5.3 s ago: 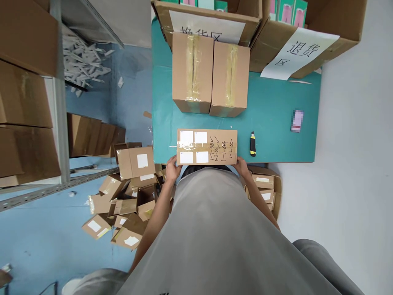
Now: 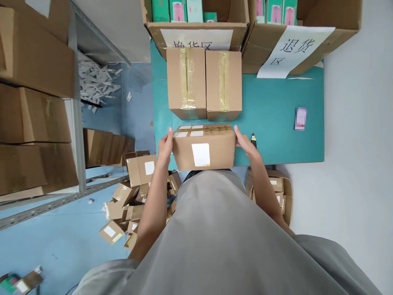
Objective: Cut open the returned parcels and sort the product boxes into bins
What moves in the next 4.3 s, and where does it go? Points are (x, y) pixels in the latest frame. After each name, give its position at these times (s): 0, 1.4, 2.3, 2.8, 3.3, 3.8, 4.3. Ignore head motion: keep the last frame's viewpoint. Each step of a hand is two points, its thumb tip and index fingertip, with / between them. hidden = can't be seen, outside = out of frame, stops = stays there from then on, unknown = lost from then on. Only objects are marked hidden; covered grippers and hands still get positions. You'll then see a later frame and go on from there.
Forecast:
cardboard parcel with yellow tape: (187, 82) (184, 79) (218, 83) (220, 79) stops
cardboard parcel with yellow tape: (223, 84) (221, 80) (254, 82) (255, 78) stops
yellow and black utility knife: (254, 140) (254, 140) (254, 140) (255, 148) (234, 131) (191, 145) (190, 144)
left hand: (174, 129)/(177, 138) (180, 98)/(174, 98) (214, 100)/(201, 96) (180, 141)/(167, 129) (192, 152)/(185, 131) stops
right hand: (233, 126)/(224, 136) (225, 106)/(230, 101) (256, 110)/(259, 111) (252, 153)/(258, 148) (228, 133)/(233, 136) (192, 147)/(197, 143) (191, 147)/(199, 144)

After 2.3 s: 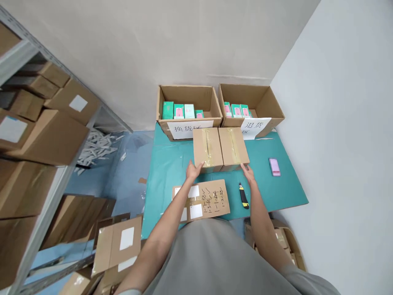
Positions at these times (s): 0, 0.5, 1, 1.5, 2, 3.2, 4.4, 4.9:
cardboard parcel with white labels and handwriting: (201, 201) (201, 201) (199, 202) (199, 201) (199, 200) (202, 200) (214, 192) (216, 195)
yellow and black utility knife: (243, 196) (246, 199) (224, 187) (188, 204) (187, 204) (234, 194) (247, 194) (238, 188)
left hand: (205, 163)/(195, 159) (176, 202)/(164, 190) (187, 213)/(181, 191) (184, 214)/(181, 192) (184, 213)/(181, 192) (185, 210)/(177, 193) (191, 205)/(181, 190) (195, 195)/(194, 181)
right hand: (239, 165)/(242, 165) (244, 204)/(249, 197) (219, 189)/(224, 190) (187, 207)/(192, 201) (186, 207)/(193, 202) (234, 196)/(238, 195) (236, 192)/(241, 193) (233, 193)/(238, 194)

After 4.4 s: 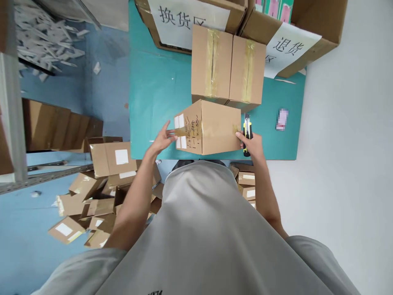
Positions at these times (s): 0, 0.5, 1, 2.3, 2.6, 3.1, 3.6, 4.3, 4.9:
cardboard parcel with white labels and handwriting: (208, 128) (211, 131) (208, 131) (208, 131) (208, 131) (208, 130) (217, 126) (210, 126) (206, 128)
yellow and black utility knife: (247, 135) (240, 127) (204, 140) (186, 140) (189, 159) (248, 134) (242, 136) (235, 140) (235, 137)
left hand: (179, 136)/(169, 119) (186, 126)/(185, 111) (190, 118)/(193, 109) (189, 118)/(193, 109) (189, 117)/(192, 109) (185, 114)/(184, 102) (212, 115)/(211, 103) (230, 131)/(231, 128) (230, 130)/(231, 128)
right hand: (234, 131)/(239, 135) (230, 131)/(236, 134) (202, 145)/(206, 133) (188, 158)/(193, 140) (190, 173)/(195, 156) (242, 141)/(251, 130) unknown

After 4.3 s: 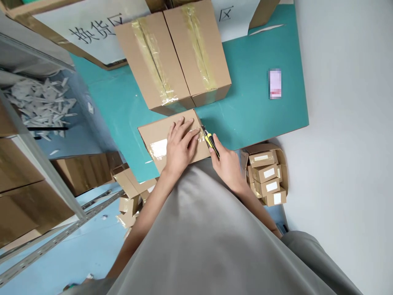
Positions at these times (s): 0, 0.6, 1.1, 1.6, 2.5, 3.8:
cardboard parcel with white labels and handwriting: (174, 141) (172, 143) (177, 142) (162, 147) (197, 139) (192, 141)
yellow and black utility knife: (211, 143) (206, 142) (224, 149) (209, 131) (227, 122) (169, 150)
left hand: (198, 137)/(201, 131) (197, 136)/(200, 131) (172, 141)/(161, 126) (128, 154)/(115, 148) (170, 141)/(170, 135) (171, 155)/(170, 143)
right hand: (213, 150)/(212, 134) (211, 158)/(210, 136) (221, 155)/(226, 143) (203, 127)/(205, 129) (224, 128)/(229, 123) (174, 148)/(174, 146)

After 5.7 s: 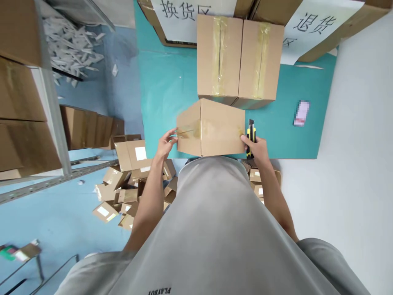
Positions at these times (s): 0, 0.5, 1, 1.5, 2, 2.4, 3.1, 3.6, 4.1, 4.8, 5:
cardboard parcel with white labels and handwriting: (211, 129) (223, 132) (218, 132) (217, 131) (215, 132) (215, 133) (219, 134) (223, 134) (228, 131) (228, 128) (228, 128)
yellow and black utility knife: (251, 138) (256, 132) (241, 138) (203, 143) (198, 142) (199, 141) (202, 148) (224, 152) (265, 139) (255, 134) (255, 135)
left hand: (179, 139)/(177, 129) (198, 128)/(195, 116) (201, 117)/(203, 109) (202, 117)/(204, 111) (202, 118)/(206, 111) (202, 119)/(206, 113) (204, 118)/(208, 113) (202, 116)/(203, 110) (238, 127)/(235, 114) (248, 133)/(247, 127) (247, 133)/(248, 127)
right hand: (241, 135)/(245, 143) (245, 134)/(251, 141) (233, 144)/(240, 131) (197, 149)/(206, 135) (195, 151)/(204, 137) (197, 155)/(205, 138) (202, 162)/(208, 145) (221, 162)/(230, 142) (263, 145)/(269, 132) (257, 144)/(259, 128) (257, 145)/(259, 128)

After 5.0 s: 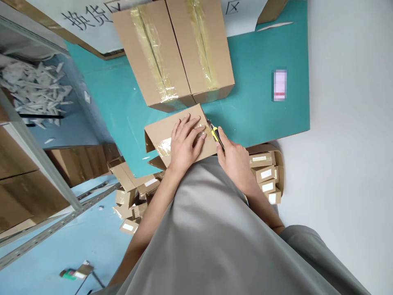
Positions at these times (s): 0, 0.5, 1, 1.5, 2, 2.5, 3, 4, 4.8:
yellow and black utility knife: (216, 134) (216, 138) (216, 136) (241, 129) (222, 144) (221, 145) (219, 147) (217, 140) (245, 124)
right hand: (220, 145)/(220, 125) (222, 154)/(221, 132) (220, 155)/(219, 136) (241, 140)/(245, 129) (223, 154)/(219, 135) (222, 154)/(219, 136) (220, 155)/(218, 136) (219, 156)/(220, 135) (239, 126)/(240, 119)

